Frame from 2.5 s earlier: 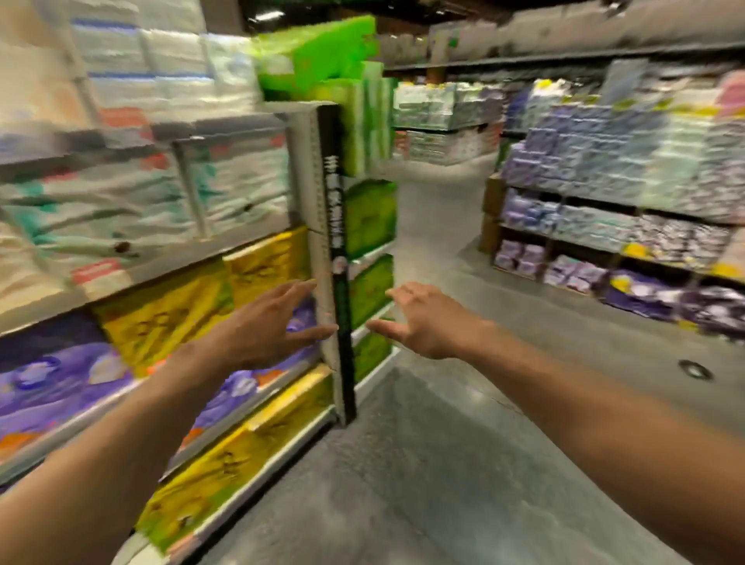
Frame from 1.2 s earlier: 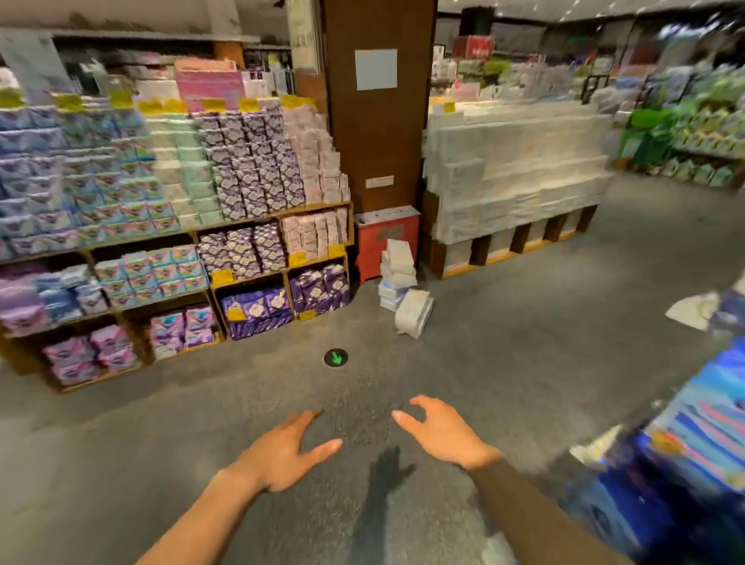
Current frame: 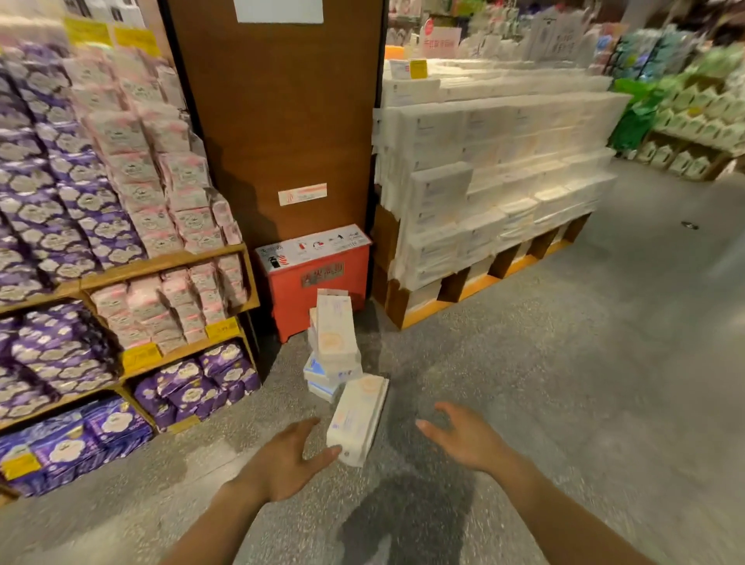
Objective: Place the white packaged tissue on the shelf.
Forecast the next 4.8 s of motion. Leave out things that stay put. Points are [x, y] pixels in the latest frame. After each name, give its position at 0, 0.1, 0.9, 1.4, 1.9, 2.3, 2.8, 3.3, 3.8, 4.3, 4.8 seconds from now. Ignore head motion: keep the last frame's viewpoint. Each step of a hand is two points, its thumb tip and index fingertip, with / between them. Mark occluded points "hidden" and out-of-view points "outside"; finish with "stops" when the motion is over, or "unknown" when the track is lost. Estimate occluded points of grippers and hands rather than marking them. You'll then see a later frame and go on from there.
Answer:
white toilet paper pack: [336, 328] [336, 328] [336, 328] [333, 322] [335, 322] [316, 290] [291, 354] outside hidden hidden hidden
left hand: [338, 444]/[318, 414] [350, 398]/[329, 379] [330, 281]/[310, 301] [325, 324]/[313, 352] [328, 322]/[328, 334] [313, 285]/[310, 309] [327, 370]/[303, 425] unknown
right hand: [417, 417]/[434, 401] [412, 369]/[427, 358] [338, 251]/[342, 253] [326, 294]/[323, 288] [329, 296]/[327, 293] [312, 258]/[306, 256] [280, 294]/[259, 295] outside unknown

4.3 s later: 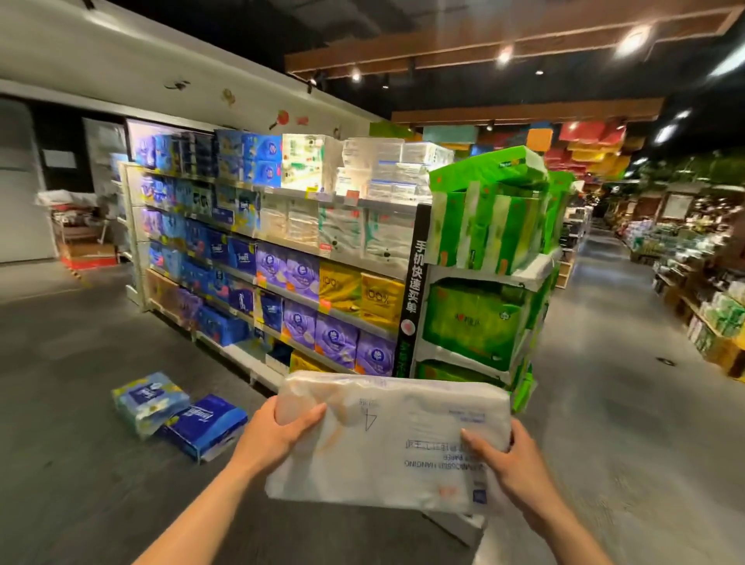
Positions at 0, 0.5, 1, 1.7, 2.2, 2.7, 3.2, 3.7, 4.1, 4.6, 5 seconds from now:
white toilet paper pack: [390, 443] [324, 295] [323, 208] [337, 166] [344, 174] [347, 185] [351, 185] [354, 185] [354, 185] hidden hidden
left hand: [325, 411]/[303, 399] [291, 277]/[277, 282] [297, 191]/[287, 194] [317, 162]/[313, 158] [325, 171]/[325, 167] [328, 186]/[329, 163] [334, 187]/[335, 163] [331, 178]/[340, 163] [329, 191]/[357, 184] [356, 293]/[392, 298] [405, 427]/[452, 452]
right hand: [462, 436]/[475, 422] [353, 279]/[365, 277] [342, 202]/[353, 203] [344, 160]/[359, 160] [351, 169]/[357, 170] [352, 182]/[362, 181] [354, 182]/[367, 173] [346, 176]/[360, 166] [350, 199]/[371, 191] [363, 308]/[387, 321] [398, 439]/[407, 501]

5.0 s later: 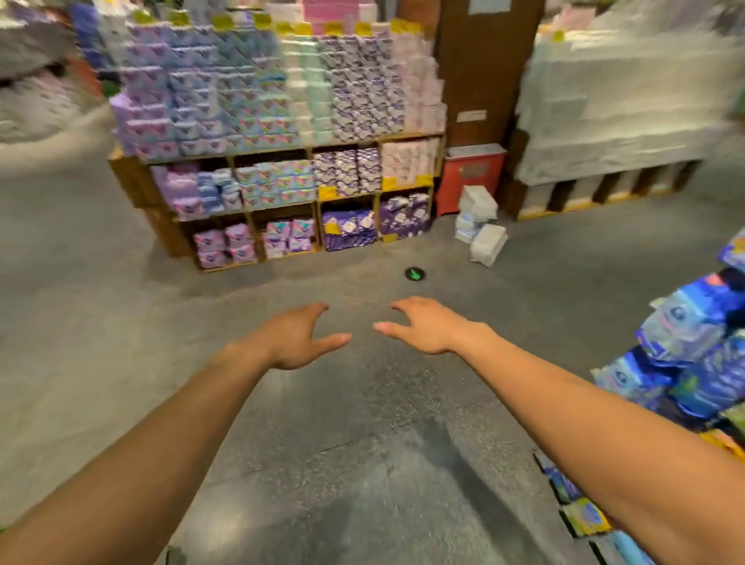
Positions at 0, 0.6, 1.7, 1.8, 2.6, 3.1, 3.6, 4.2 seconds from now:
white toilet paper pack: [478, 203] [478, 203] [478, 203] [478, 203] [478, 203] [481, 201] [485, 174] [506, 130]
left hand: [350, 336]/[328, 303] [490, 185]/[470, 191] [531, 132]/[519, 135] [529, 131]/[518, 134] [495, 157]/[480, 173] [481, 197]/[480, 204] [488, 169]/[488, 178] [525, 122]/[521, 134]
right hand: [373, 327]/[393, 313] [499, 195]/[512, 201] [543, 120]/[545, 124] [538, 118]/[539, 121] [489, 150]/[487, 154] [473, 187]/[471, 189] [479, 158]/[476, 161] [497, 108]/[493, 113]

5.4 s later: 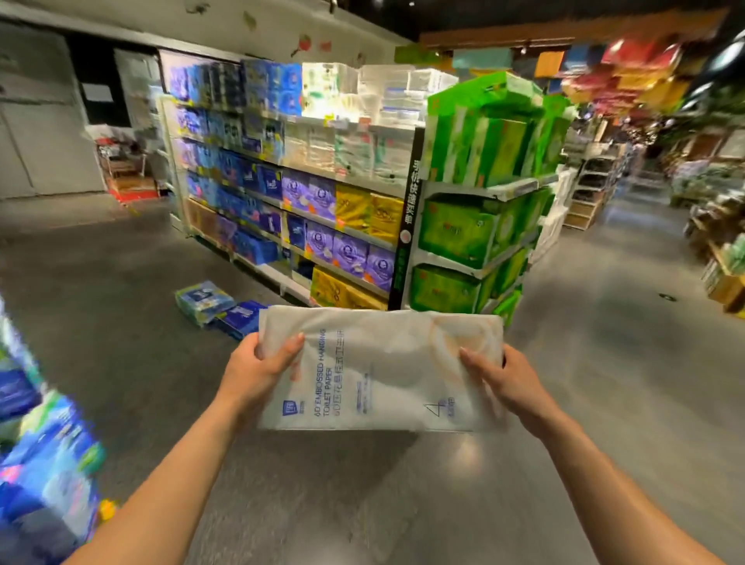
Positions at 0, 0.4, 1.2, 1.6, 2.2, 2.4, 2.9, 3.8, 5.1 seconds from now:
white toilet paper pack: [382, 368] [366, 228] [315, 142] [330, 113] [345, 74] [350, 74] [356, 80] [344, 80] hidden
left hand: [307, 337]/[290, 338] [323, 205]/[311, 216] [290, 128]/[287, 134] [310, 100]/[307, 104] [333, 74]/[332, 67] [340, 71]/[338, 66] [349, 80]/[345, 65] [348, 103]/[355, 90] [383, 221]/[421, 240]
right hand: [463, 351]/[464, 352] [410, 218]/[414, 220] [342, 140]/[345, 144] [350, 110]/[354, 113] [360, 75]/[366, 70] [367, 74]/[375, 69] [374, 80]/[389, 73] [360, 99]/[375, 91] [371, 243]/[365, 269]

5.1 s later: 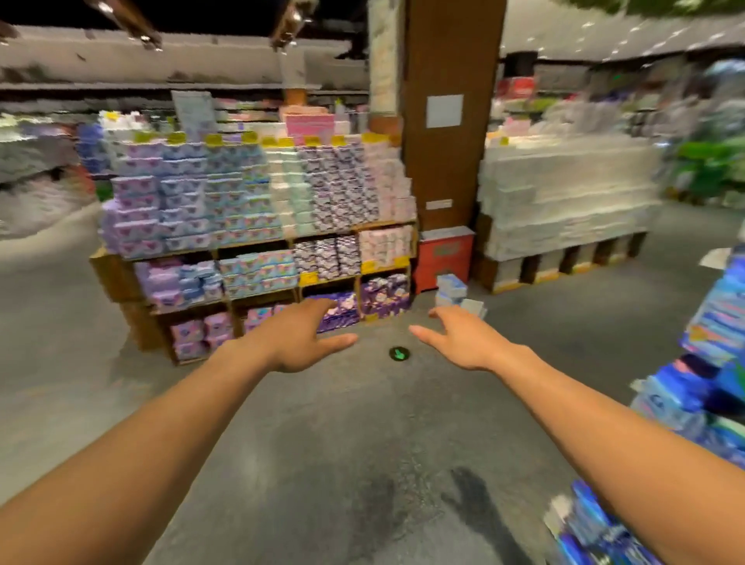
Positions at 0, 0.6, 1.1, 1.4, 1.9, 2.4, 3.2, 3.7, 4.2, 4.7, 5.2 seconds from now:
white toilet paper pack: [473, 308] [473, 308] [473, 308] [473, 308] [473, 308] [473, 308] [473, 308] [472, 307] [471, 309] [477, 253] [479, 203]
left hand: [363, 336]/[337, 304] [464, 234]/[449, 230] [476, 204]/[468, 206] [491, 200]/[483, 200] [490, 205]/[479, 206] [481, 202]/[466, 212] [467, 259]/[457, 265] [463, 307]/[454, 314] [464, 311]/[451, 318] [474, 256]/[471, 264] [482, 205]/[481, 211]
right hand: [408, 327]/[431, 317] [493, 237]/[504, 241] [494, 207]/[505, 209] [503, 204]/[510, 205] [496, 204]/[499, 207] [483, 206]/[483, 210] [468, 258]/[464, 261] [470, 299]/[469, 303] [468, 300]/[464, 306] [469, 247]/[464, 251] [465, 197]/[451, 203]

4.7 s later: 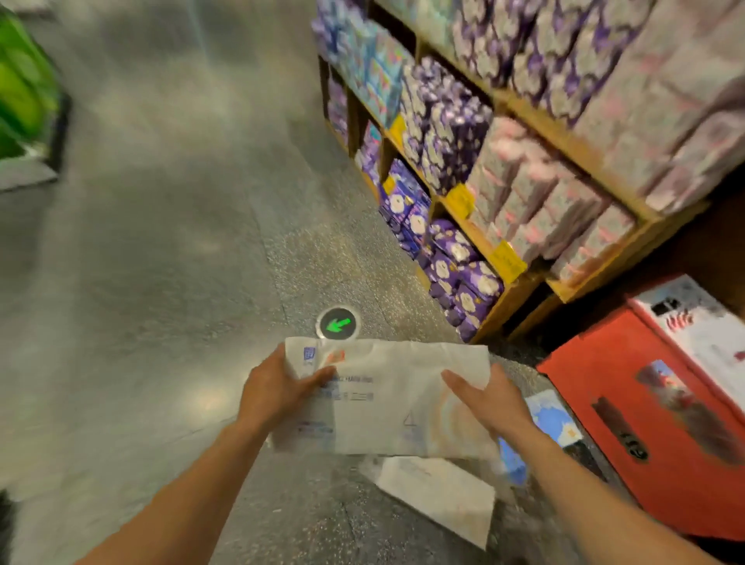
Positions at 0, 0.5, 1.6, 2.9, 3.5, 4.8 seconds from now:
white toilet paper pack: [384, 397] [31, 75] outside outside outside outside
left hand: [335, 369]/[306, 360] outside outside unknown
right hand: [442, 373]/[465, 375] outside outside outside outside outside

